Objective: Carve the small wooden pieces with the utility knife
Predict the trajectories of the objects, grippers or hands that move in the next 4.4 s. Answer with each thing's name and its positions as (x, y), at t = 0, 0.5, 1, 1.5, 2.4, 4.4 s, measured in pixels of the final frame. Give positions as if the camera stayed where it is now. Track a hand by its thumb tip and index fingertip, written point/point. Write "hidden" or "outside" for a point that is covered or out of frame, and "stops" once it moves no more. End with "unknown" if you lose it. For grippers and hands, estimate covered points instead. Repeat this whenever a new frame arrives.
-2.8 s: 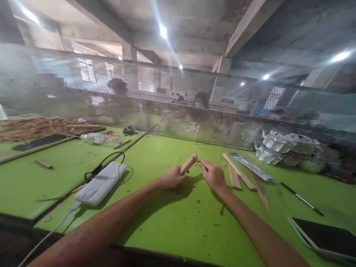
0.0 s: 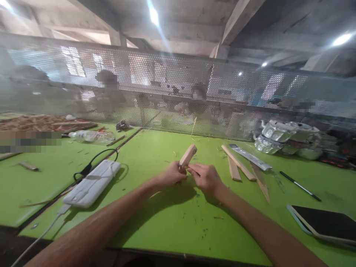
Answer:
small flat wooden piece: (187, 156) (187, 156) (196, 167) (188, 159) (178, 157) (222, 155)
slim utility knife: (191, 169) (190, 166) (209, 154) (212, 150) (204, 162) (231, 150)
left hand: (188, 178)/(188, 174) (187, 176)/(187, 172) (195, 189)/(195, 179) (191, 176)/(190, 168) (185, 156)/(183, 153) (199, 174)/(182, 180)
right hand: (189, 168)/(183, 167) (190, 166)/(186, 164) (211, 153)/(207, 157) (209, 151)/(207, 154) (194, 161)/(193, 166) (220, 145)/(222, 150)

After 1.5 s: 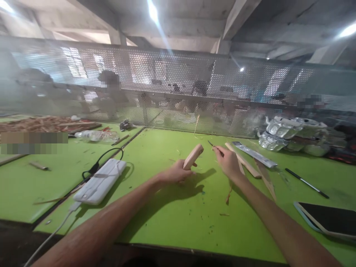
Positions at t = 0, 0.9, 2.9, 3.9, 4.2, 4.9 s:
small flat wooden piece: (192, 157) (183, 155) (226, 153) (193, 165) (186, 159) (187, 158)
slim utility knife: (216, 148) (208, 160) (235, 147) (212, 150) (206, 154) (198, 164)
left hand: (196, 174)/(194, 167) (189, 154)/(187, 151) (205, 172)/(187, 178) (199, 180)/(196, 165) (197, 169)/(190, 160) (196, 172)/(190, 159)
right hand: (214, 149)/(211, 152) (199, 159)/(197, 164) (225, 143)/(226, 148) (209, 145)/(206, 155) (201, 154)/(198, 157) (196, 163)/(190, 161)

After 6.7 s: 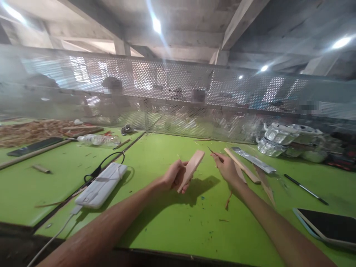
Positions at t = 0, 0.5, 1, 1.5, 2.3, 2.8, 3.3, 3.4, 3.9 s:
small flat wooden piece: (191, 170) (187, 165) (188, 164) (187, 164) (197, 173) (186, 164) (189, 169) (191, 171) (185, 163)
slim utility knife: (216, 155) (213, 156) (201, 168) (198, 167) (217, 158) (199, 169) (205, 161) (215, 157) (197, 171)
left hand: (188, 166)/(193, 170) (190, 164)/(191, 168) (195, 176)/(191, 164) (196, 174)/(192, 165) (201, 187)/(196, 172) (193, 174)/(189, 163) (195, 183)/(192, 170) (194, 183)/(191, 170) (191, 175)/(186, 163)
right hand: (212, 154)/(210, 153) (209, 156)/(205, 154) (197, 167)/(191, 165) (197, 167)/(192, 163) (214, 158)/(210, 157) (196, 167)/(191, 166) (207, 158)/(204, 159) (211, 155)/(209, 157) (193, 169)/(189, 169)

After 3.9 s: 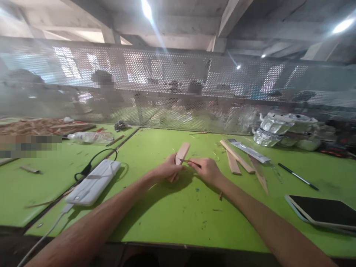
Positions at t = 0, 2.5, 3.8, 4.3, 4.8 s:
small flat wooden piece: (181, 156) (179, 157) (177, 154) (177, 154) (169, 149)
slim utility knife: (192, 163) (203, 151) (228, 157) (246, 195) (201, 147)
left hand: (186, 168)/(182, 156) (189, 167)/(183, 161) (185, 164)/(181, 155) (186, 165)/(182, 153) (179, 156)/(175, 152)
right hand: (188, 162)/(185, 162) (199, 151)/(196, 150) (221, 164)/(224, 167) (244, 199)/(250, 204) (196, 149)/(195, 151)

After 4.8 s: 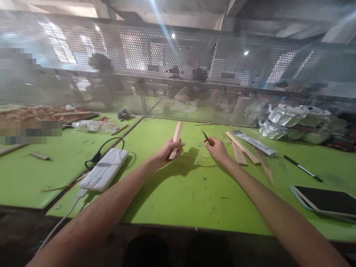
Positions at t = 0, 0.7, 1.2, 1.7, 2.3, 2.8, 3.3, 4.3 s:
small flat wooden piece: (176, 139) (187, 149) (192, 153) (187, 141) stops
slim utility knife: (207, 139) (203, 143) (207, 140) (200, 144) (194, 151) (194, 147) (195, 147) (210, 140)
left hand: (186, 147)/(182, 143) (193, 153)/(192, 155) (198, 168)/(197, 157) (191, 156)/(187, 155) (188, 158)/(187, 156) (191, 158)/(187, 155) (193, 158)/(187, 155) (189, 158)/(189, 156)
right hand: (202, 141)/(201, 143) (196, 143)/(193, 143) (198, 140)/(202, 148) (196, 143)/(193, 147) (192, 149)/(187, 152) (194, 147)/(191, 150) (194, 146)/(192, 151) (208, 139)/(205, 143)

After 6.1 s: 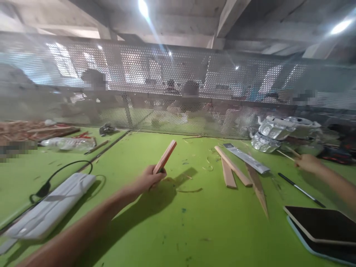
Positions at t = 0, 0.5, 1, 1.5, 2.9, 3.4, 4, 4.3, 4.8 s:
small flat wooden piece: (164, 158) (168, 156) (164, 151) (164, 151) (168, 157) (165, 155) (158, 151) (162, 152) (165, 159)
slim utility knife: (296, 154) (219, 160) (192, 164) (193, 165) (187, 171) (186, 171) (192, 167) (188, 167) (191, 164)
thin wood sliver: (285, 155) (203, 163) (179, 168) (181, 168) (179, 173) (178, 171) (192, 231) stops
left hand: (168, 175)/(164, 175) (173, 171)/(168, 173) (170, 165)/(169, 168) (169, 166)/(170, 170) (170, 175)/(171, 174) (167, 175)/(167, 173) (164, 168)/(163, 166) (166, 168)/(164, 168) (167, 168)/(169, 168)
right hand: (285, 152)/(290, 162) (209, 166)/(209, 168) (184, 170)/(185, 173) (184, 168)/(187, 171) (183, 171)/(181, 175) (185, 168)/(182, 174) (188, 166)/(187, 172) (183, 169)/(183, 170) (180, 164)/(181, 168)

